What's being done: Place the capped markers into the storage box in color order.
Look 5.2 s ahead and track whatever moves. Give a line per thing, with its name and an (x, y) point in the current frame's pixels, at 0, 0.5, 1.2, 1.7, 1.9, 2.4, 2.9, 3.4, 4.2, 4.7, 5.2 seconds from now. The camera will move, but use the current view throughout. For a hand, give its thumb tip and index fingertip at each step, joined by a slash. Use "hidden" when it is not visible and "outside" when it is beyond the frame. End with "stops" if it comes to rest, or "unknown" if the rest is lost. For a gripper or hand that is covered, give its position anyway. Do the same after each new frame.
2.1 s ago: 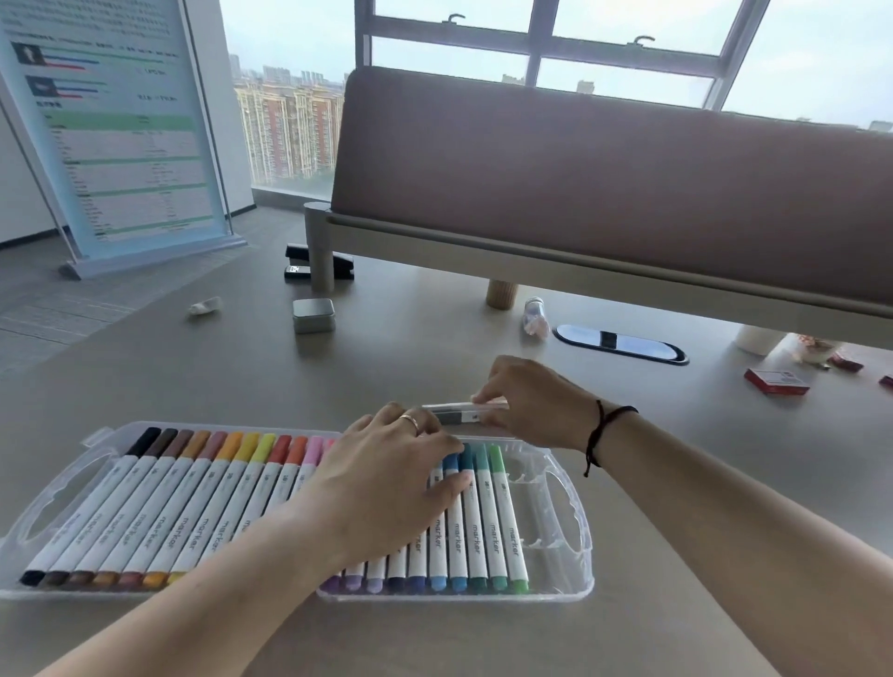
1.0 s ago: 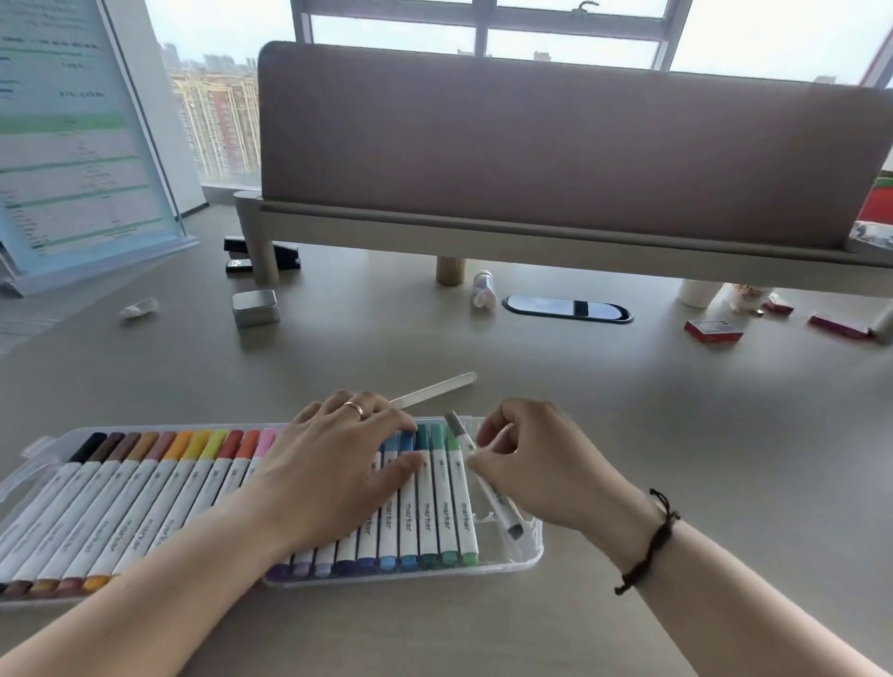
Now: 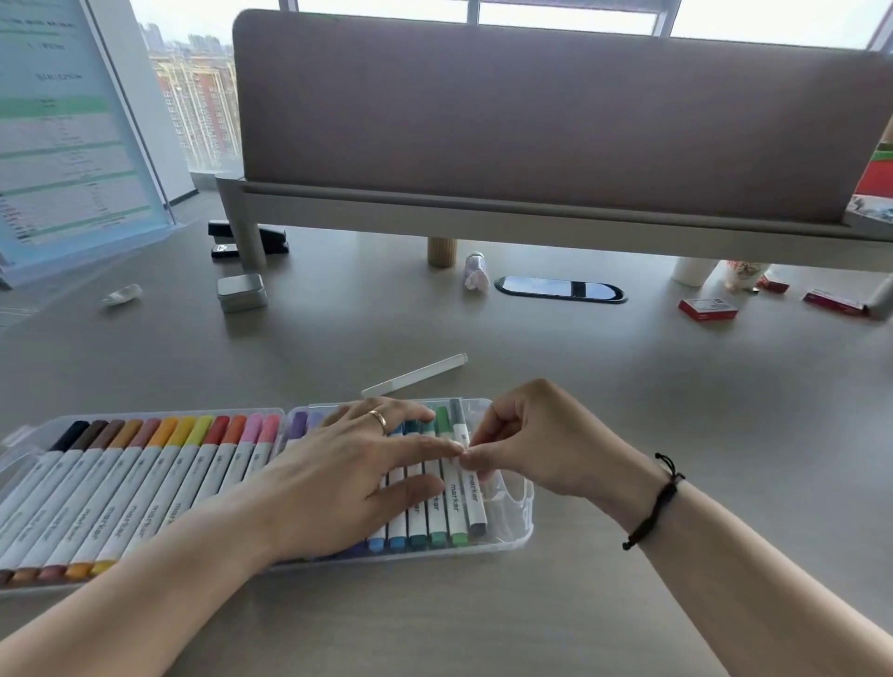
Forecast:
white-capped marker: (416, 375) (416, 375) (416, 375) (443, 366) (464, 391) (488, 459) (494, 470) (490, 463) (484, 471) (485, 472) (512, 481)
left hand: (443, 479)/(475, 439) (444, 475)/(481, 453) (444, 474)/(474, 444) (441, 464)/(466, 429) (442, 469)/(468, 432) (447, 476)/(464, 433) (445, 479)/(463, 433) (445, 479)/(463, 430) (446, 480)/(464, 433) (452, 496)/(475, 440) (484, 515)/(508, 451)
right hand: (454, 461)/(468, 463) (458, 480)/(475, 474) (459, 389)/(465, 393) (436, 366)/(440, 366) (460, 416)/(473, 400) (471, 450)/(496, 459) (478, 473)/(493, 457) (483, 461)/(499, 455) (469, 481)/(493, 475) (467, 467)/(467, 459) (508, 431)/(526, 434)

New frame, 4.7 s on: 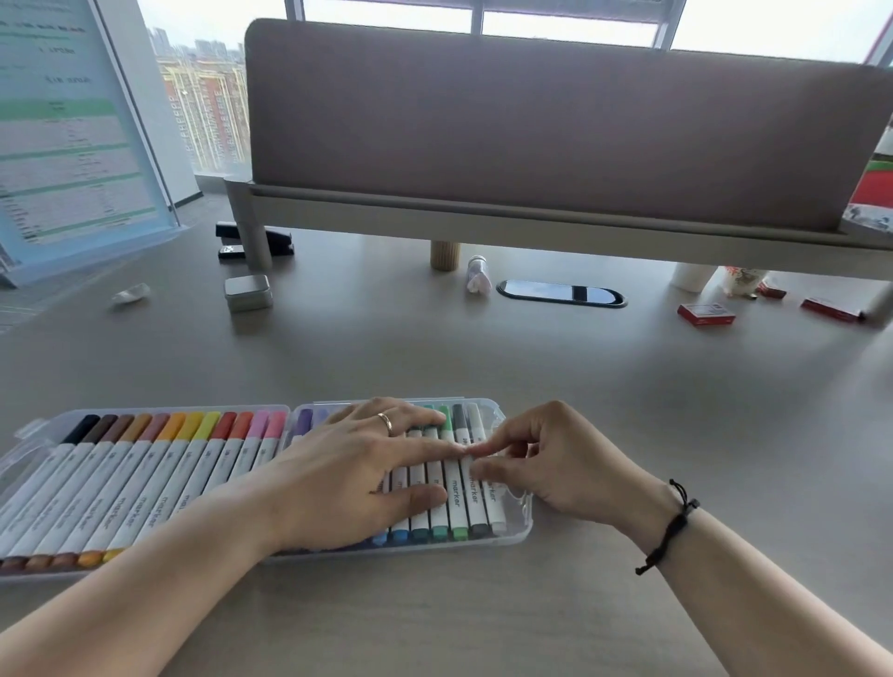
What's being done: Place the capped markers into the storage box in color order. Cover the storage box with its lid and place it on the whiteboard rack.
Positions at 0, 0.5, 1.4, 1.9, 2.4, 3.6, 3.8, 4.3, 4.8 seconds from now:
white-capped marker: (486, 469) (512, 478) hidden hidden hidden hidden hidden hidden hidden
clear plastic marker storage box: (269, 484) (269, 484) (452, 466) (467, 438) (520, 422) (466, 456) stops
left hand: (454, 491)/(477, 438) (485, 510)/(509, 448) (618, 424)/(572, 333) (580, 318)/(539, 316) (508, 275)/(503, 276) (358, 507)/(419, 481) (369, 515)/(422, 490) (404, 591)/(422, 546) (414, 566)/(434, 536)
right hand: (468, 464)/(468, 456) (508, 429)/(526, 433) (662, 386)/(653, 408) (587, 403)/(586, 397) (590, 425)/(575, 384) (543, 498)/(542, 460) (532, 520)/(529, 489) (531, 530)/(515, 513) (528, 569)/(507, 518)

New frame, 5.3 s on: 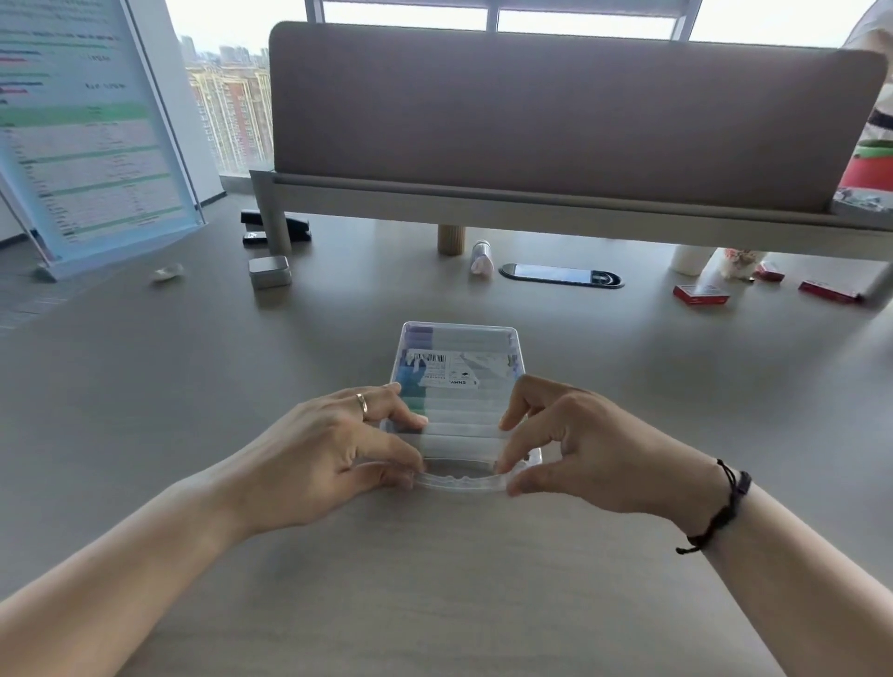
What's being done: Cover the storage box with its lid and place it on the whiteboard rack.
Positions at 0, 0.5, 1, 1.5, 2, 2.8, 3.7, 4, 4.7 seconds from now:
clear plastic marker storage box: (460, 403) (457, 401) (458, 396) (443, 395) (422, 395) (277, 477) hidden hidden hidden
left hand: (413, 473)/(428, 461) (415, 473)/(425, 463) (418, 465)/(418, 462) (409, 457)/(388, 452) (342, 381)/(277, 438) (46, 526)/(80, 549) unknown
right hand: (500, 490)/(493, 472) (498, 487)/(494, 472) (500, 476)/(483, 462) (485, 348)/(492, 331) (462, 359)/(502, 389) (401, 450)/(420, 433) unknown

